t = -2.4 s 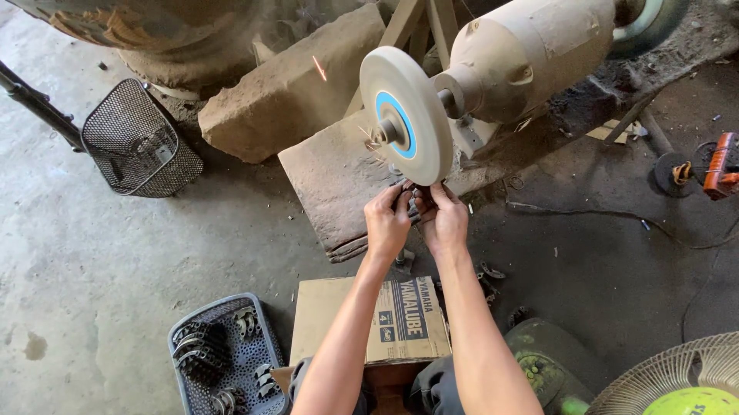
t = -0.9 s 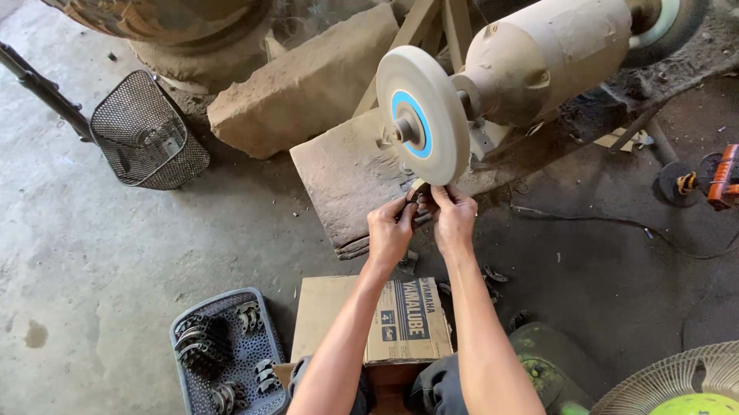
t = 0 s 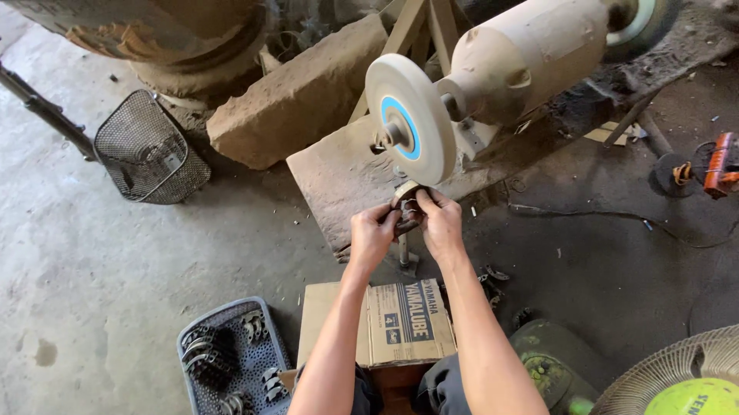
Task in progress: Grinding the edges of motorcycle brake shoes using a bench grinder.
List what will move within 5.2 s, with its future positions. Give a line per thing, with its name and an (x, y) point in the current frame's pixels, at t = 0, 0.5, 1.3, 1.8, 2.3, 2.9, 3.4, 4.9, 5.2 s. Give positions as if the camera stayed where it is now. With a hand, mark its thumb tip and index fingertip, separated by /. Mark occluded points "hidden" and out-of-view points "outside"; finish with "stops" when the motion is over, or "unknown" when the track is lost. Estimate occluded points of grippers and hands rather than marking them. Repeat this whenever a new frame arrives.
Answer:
curved motorcycle brake shoe: (406, 193) (402, 186) (406, 188) (395, 188) (401, 186) (405, 185) (408, 189) (439, 191) (429, 188)
left hand: (397, 212)/(399, 207) (396, 207)/(396, 204) (397, 205)/(398, 198) (381, 209)/(380, 201) (393, 207)/(393, 202) (394, 207)/(393, 195) (389, 206)/(390, 194) (430, 191)/(429, 187) (419, 197)/(416, 189)
right hand: (420, 191)/(412, 188) (418, 184)/(410, 182) (421, 186)/(413, 184) (408, 189)/(399, 189) (415, 186)/(408, 185) (419, 186)/(410, 185) (422, 192)/(412, 187) (463, 178)/(452, 177) (455, 183)/(445, 180)

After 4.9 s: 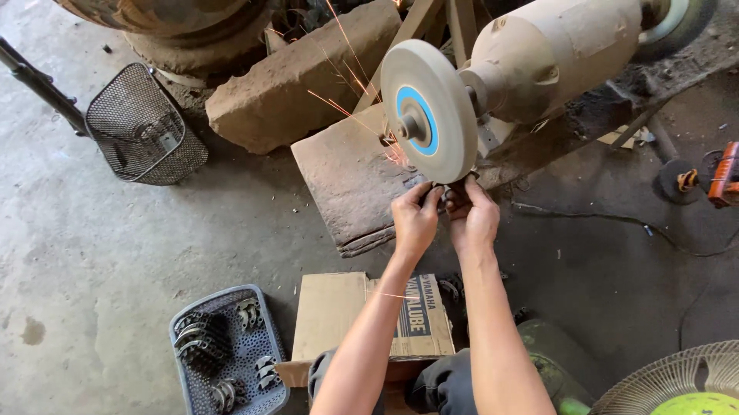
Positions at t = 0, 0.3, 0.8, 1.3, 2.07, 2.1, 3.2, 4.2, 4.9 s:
curved motorcycle brake shoe: (447, 190) (436, 187) (447, 188) (446, 190) (423, 183) (423, 182) (419, 183) (435, 184) (414, 185)
left hand: (438, 190)/(437, 185) (426, 195)/(424, 187) (437, 189)/(437, 183) (436, 192)/(434, 185) (415, 196)/(413, 187) (413, 196)/(411, 187) (401, 198)/(400, 190) (422, 185)/(424, 188) (401, 206)/(402, 201)
right hand: (472, 178)/(460, 175) (463, 182)/(452, 179) (473, 174)/(463, 171) (469, 173)/(458, 170) (447, 180)/(441, 175) (445, 181)/(440, 177) (435, 186)/(426, 182) (456, 185)/(449, 182) (431, 186)/(423, 183)

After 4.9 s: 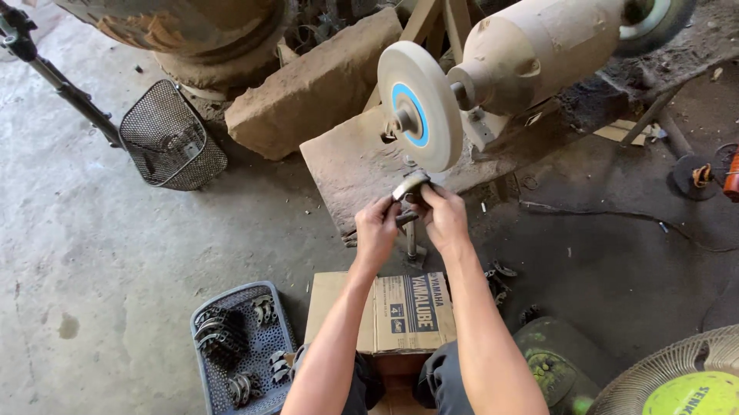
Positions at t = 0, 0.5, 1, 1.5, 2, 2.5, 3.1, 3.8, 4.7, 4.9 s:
curved motorcycle brake shoe: (410, 183) (425, 186) (413, 183) (412, 181) (391, 192) (219, 280) (252, 340) (240, 301) (257, 339) (257, 331)
left hand: (397, 203)/(398, 199) (410, 188)/(417, 172) (395, 198)/(397, 186) (397, 200)/(396, 199) (383, 222)/(384, 216) (230, 304)/(229, 287) (264, 338)/(261, 339) (243, 295)/(240, 296) (267, 340)/(263, 341) (268, 336)/(263, 336)
right hand: (426, 184)/(419, 181) (450, 183)/(443, 176) (432, 183)/(426, 179) (426, 182)/(423, 178) (410, 184)/(400, 184) (226, 265)/(228, 267) (229, 304)/(230, 296) (238, 286)/(241, 278) (232, 310)/(236, 302) (239, 304)/(242, 296)

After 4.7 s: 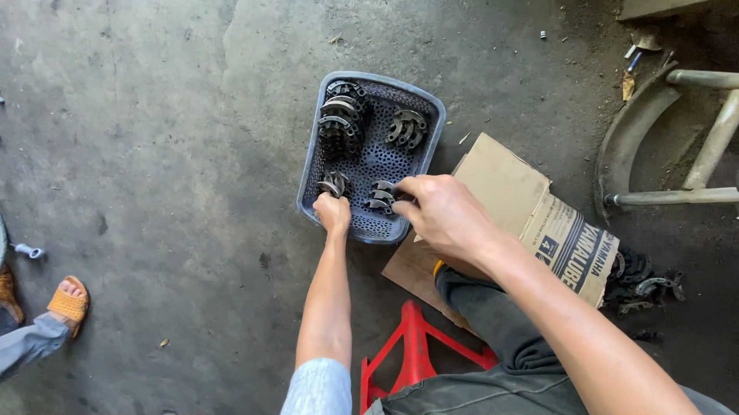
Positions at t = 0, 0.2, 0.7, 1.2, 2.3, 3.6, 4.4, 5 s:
curved motorcycle brake shoe: hidden hidden hidden hidden hidden (603, 289) (602, 295) outside
left hand: (341, 197)/(334, 194) (347, 199)/(340, 193) (334, 201)/(334, 201) (335, 204)/(332, 203) outside outside/(710, 393) outside/(716, 390) outside
right hand: (395, 207)/(397, 194) (404, 203)/(406, 188) (415, 194)/(417, 179) (418, 195)/(421, 179) (671, 367)/(653, 370) (585, 282)/(597, 290) (584, 293)/(589, 307) outside

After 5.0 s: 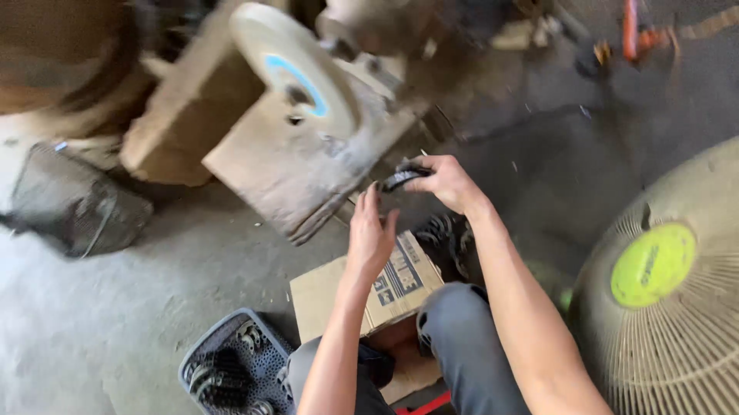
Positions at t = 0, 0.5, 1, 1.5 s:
curved motorcycle brake shoe: (403, 176) (367, 161) stops
left hand: (394, 209)/(376, 184) (357, 179)/(351, 167) (356, 169)/(351, 166) (357, 168)/(354, 167)
right hand: (407, 188)/(401, 172) (385, 158)/(379, 155) (383, 155)/(377, 150) (381, 148)/(377, 143)

